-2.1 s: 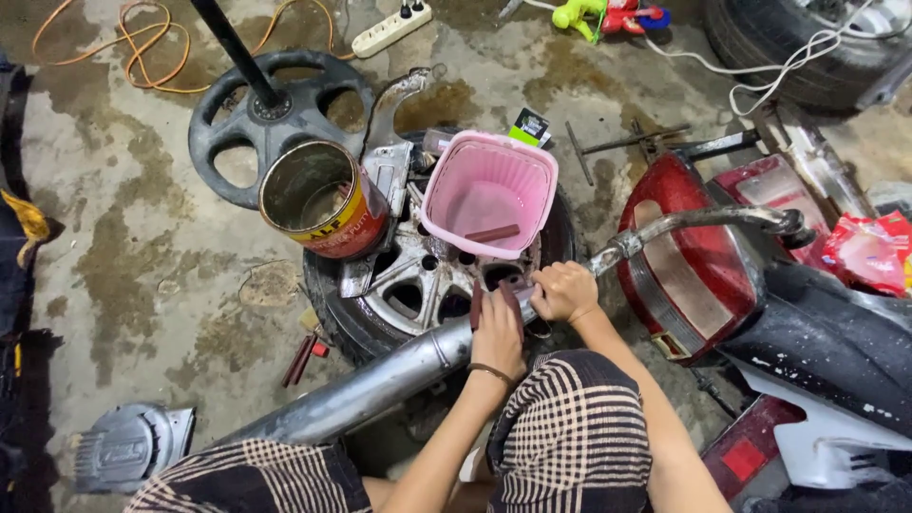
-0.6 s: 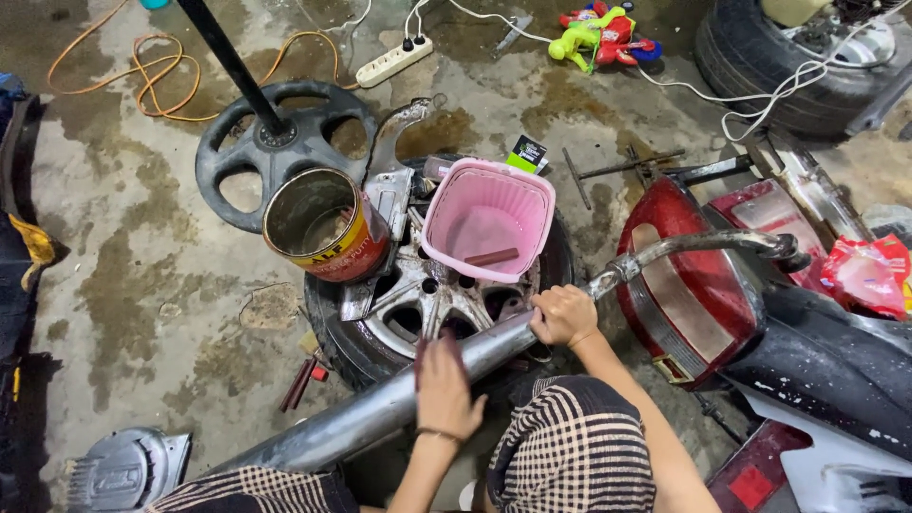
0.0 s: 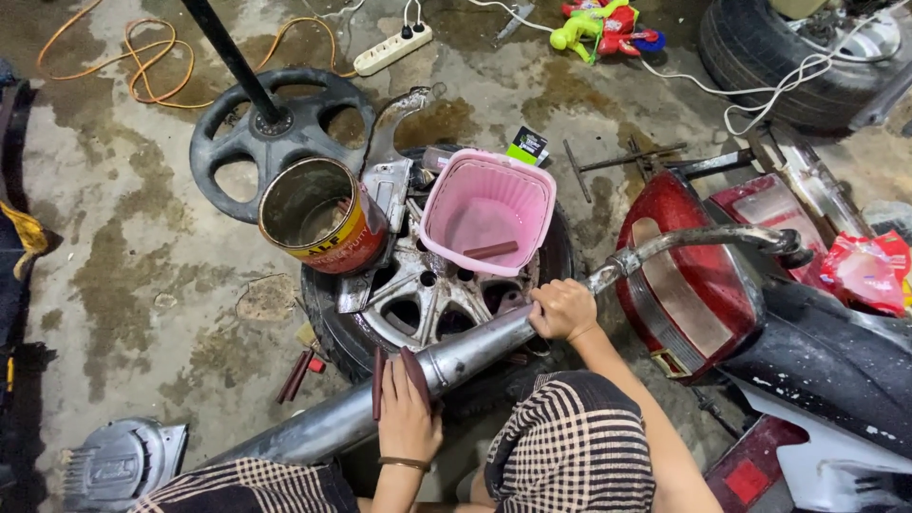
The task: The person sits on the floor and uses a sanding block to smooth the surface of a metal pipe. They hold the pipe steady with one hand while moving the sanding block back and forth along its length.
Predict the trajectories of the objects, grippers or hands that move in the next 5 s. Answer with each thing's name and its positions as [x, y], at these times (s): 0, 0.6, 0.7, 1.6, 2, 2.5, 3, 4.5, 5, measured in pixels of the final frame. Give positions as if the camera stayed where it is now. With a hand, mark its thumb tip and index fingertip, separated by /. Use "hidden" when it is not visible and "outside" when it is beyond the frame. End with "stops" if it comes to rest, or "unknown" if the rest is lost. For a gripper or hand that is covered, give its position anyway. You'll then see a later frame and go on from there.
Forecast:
folded maroon sandpaper: [398, 373] [455, 335] [421, 359] [471, 327] [470, 325] [476, 324] [397, 376] [408, 371] [499, 317]
metal exhaust pipe: [463, 358] [486, 344] [467, 354] [439, 367] [439, 364] [443, 362] [462, 354] [469, 351] [462, 358]
left hand: [441, 409]/[404, 362] [495, 388]/[473, 331] [474, 402]/[432, 347] [511, 351]/[482, 318] [508, 348]/[480, 317] [499, 346]/[486, 313] [458, 401]/[400, 364] [462, 408]/[414, 361] [523, 342]/[513, 308]

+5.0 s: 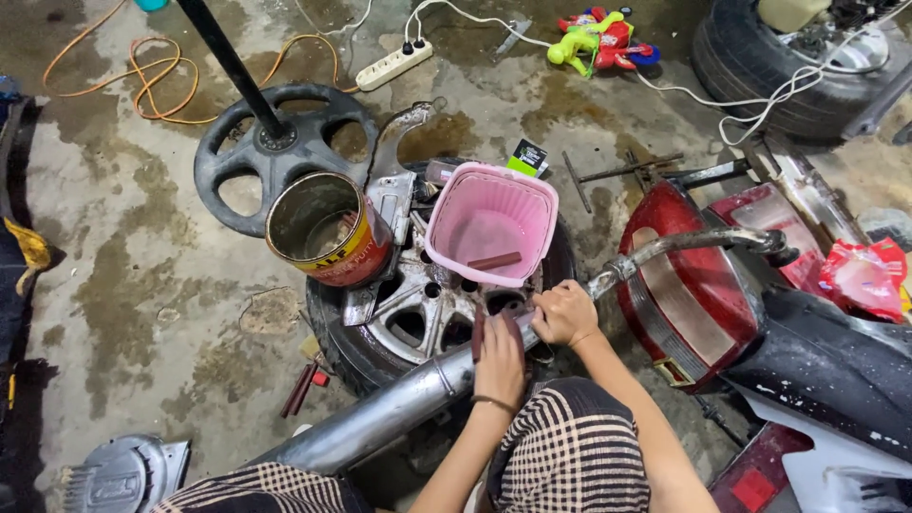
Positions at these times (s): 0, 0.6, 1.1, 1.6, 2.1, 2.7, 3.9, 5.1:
folded maroon sandpaper: [494, 328] [416, 378] [501, 325] [427, 383] [462, 351] [496, 331] [441, 370] [460, 355]
metal exhaust pipe: [459, 369] [470, 361] [459, 371] [475, 368] [499, 353] [458, 373] [483, 364] [496, 356]
left hand: [519, 353]/[509, 319] [454, 417]/[422, 367] [525, 345]/[518, 314] [489, 427]/[431, 396] [508, 398]/[475, 343] [527, 358]/[515, 330] [492, 414]/[455, 356] [518, 411]/[477, 350]

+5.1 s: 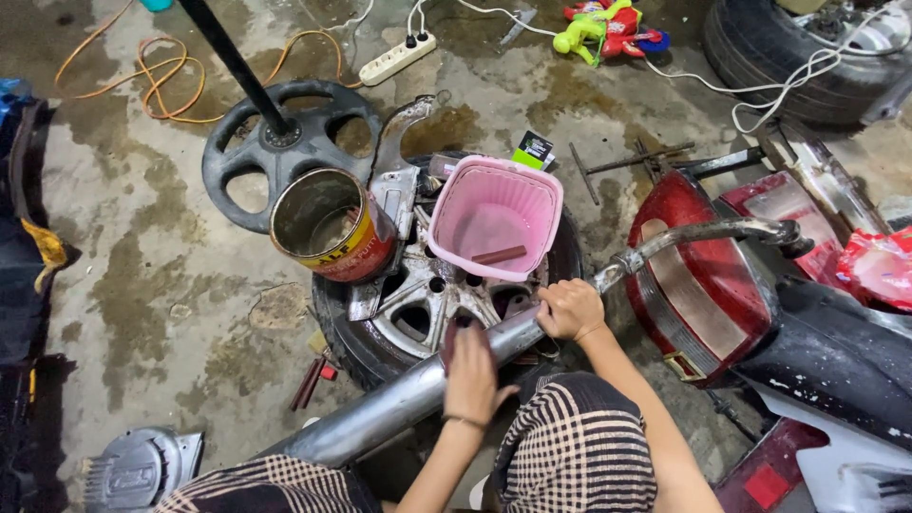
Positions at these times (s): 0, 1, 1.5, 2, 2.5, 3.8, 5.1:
folded maroon sandpaper: [463, 339] [485, 325] [434, 363] [486, 332] [496, 331] [408, 387] [483, 337]
metal exhaust pipe: [499, 341] [451, 368] [479, 352] [452, 370] [459, 364] [474, 361] [448, 375]
left hand: [521, 395]/[480, 334] [536, 374]/[495, 311] [502, 408]/[450, 359] [517, 359]/[500, 327] [515, 375]/[514, 334] [475, 446]/[420, 402] [521, 393]/[498, 334]

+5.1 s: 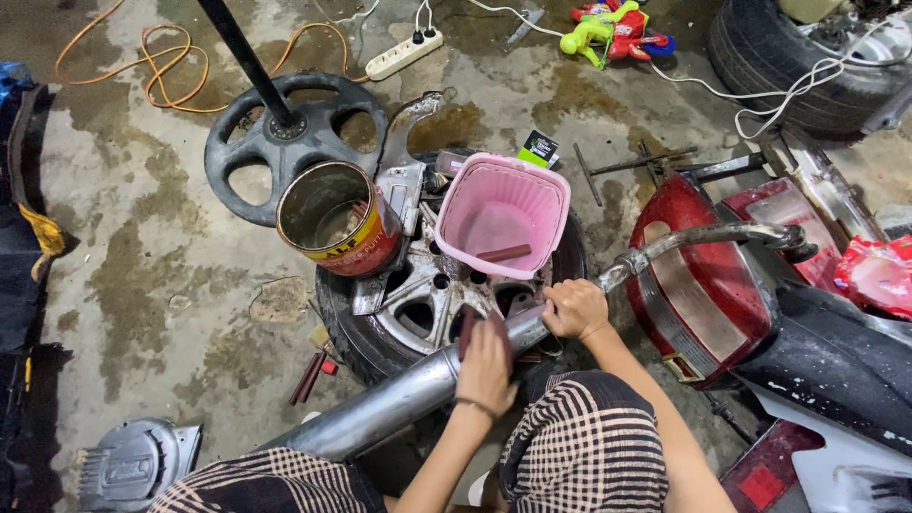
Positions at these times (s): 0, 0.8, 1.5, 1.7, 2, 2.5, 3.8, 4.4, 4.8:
folded maroon sandpaper: [482, 332] [503, 325] [451, 355] [482, 337] [407, 385] [463, 345] [452, 358] [400, 392] [445, 363]
metal exhaust pipe: [446, 369] [464, 366] [489, 351] [446, 373] [470, 361] [499, 343] [489, 355] [475, 363] [484, 354]
left hand: [518, 388]/[497, 329] [535, 385]/[516, 322] [507, 397]/[462, 348] [523, 382]/[495, 334] [463, 416]/[408, 377] [523, 385]/[478, 341] [520, 403]/[470, 348] [461, 429]/[407, 384] [508, 411]/[456, 350]

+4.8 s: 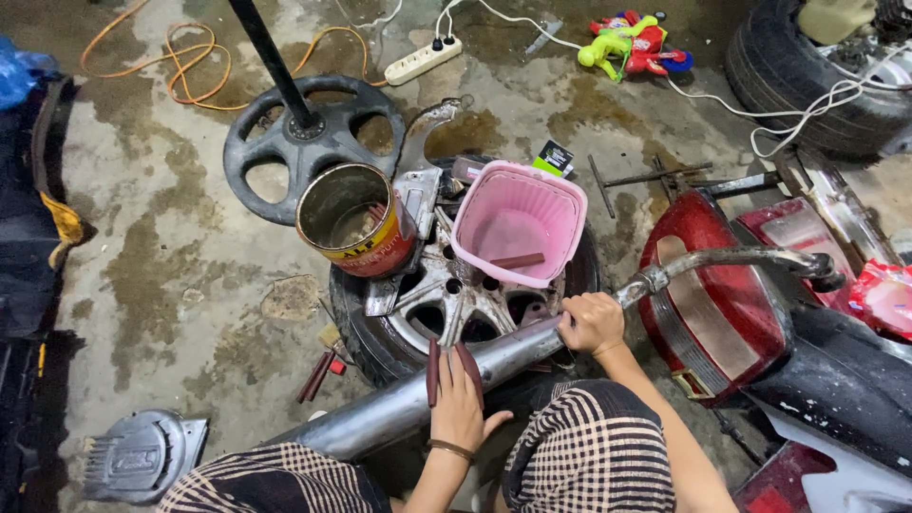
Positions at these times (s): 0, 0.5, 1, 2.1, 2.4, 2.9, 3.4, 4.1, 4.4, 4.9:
folded maroon sandpaper: [452, 366] [439, 372] [430, 379] [451, 372] [478, 359] [460, 369] [408, 398] [423, 385] [461, 368] [435, 385]
metal exhaust pipe: [492, 359] [487, 366] [484, 368] [492, 368] [514, 356] [499, 361] [486, 369] [486, 369] [499, 365] [490, 369]
left hand: [513, 417]/[463, 353] [507, 426]/[452, 374] [483, 425]/[436, 364] [464, 383]/[464, 357] [497, 397]/[495, 355] [517, 392]/[466, 357] [456, 414]/[415, 384] [472, 410]/[430, 377] [513, 396]/[467, 357] [484, 411]/[442, 372]

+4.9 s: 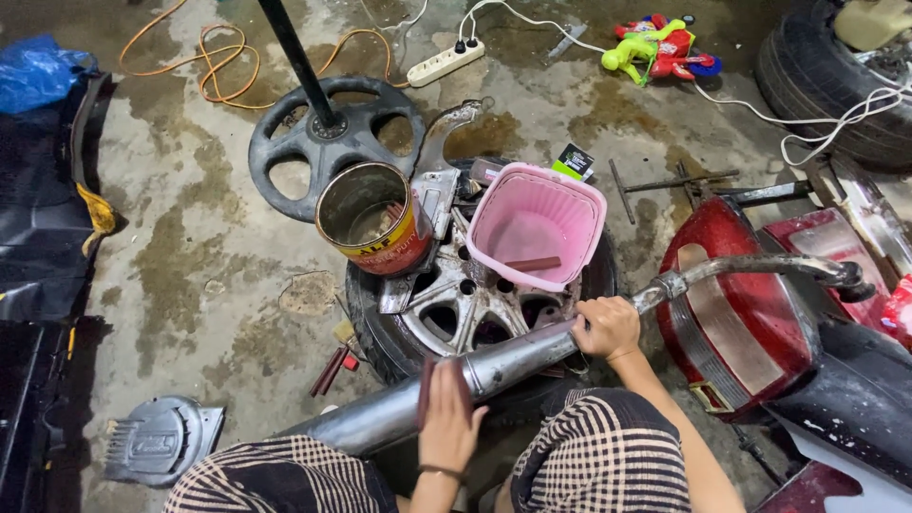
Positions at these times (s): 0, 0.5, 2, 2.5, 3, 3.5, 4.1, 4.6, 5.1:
folded maroon sandpaper: [443, 379] [493, 343] [494, 346] [460, 366] [430, 384] [505, 343] [501, 342] [439, 383] [488, 355]
metal exhaust pipe: [499, 366] [530, 352] [531, 351] [506, 362] [500, 365] [542, 349] [538, 351] [497, 370] [529, 355]
left hand: [491, 408]/[451, 366] [538, 375]/[506, 333] [542, 378]/[505, 336] [511, 391]/[465, 352] [479, 409]/[438, 370] [551, 379]/[517, 334] [548, 372]/[512, 333] [490, 413]/[446, 369] [534, 394]/[499, 346]

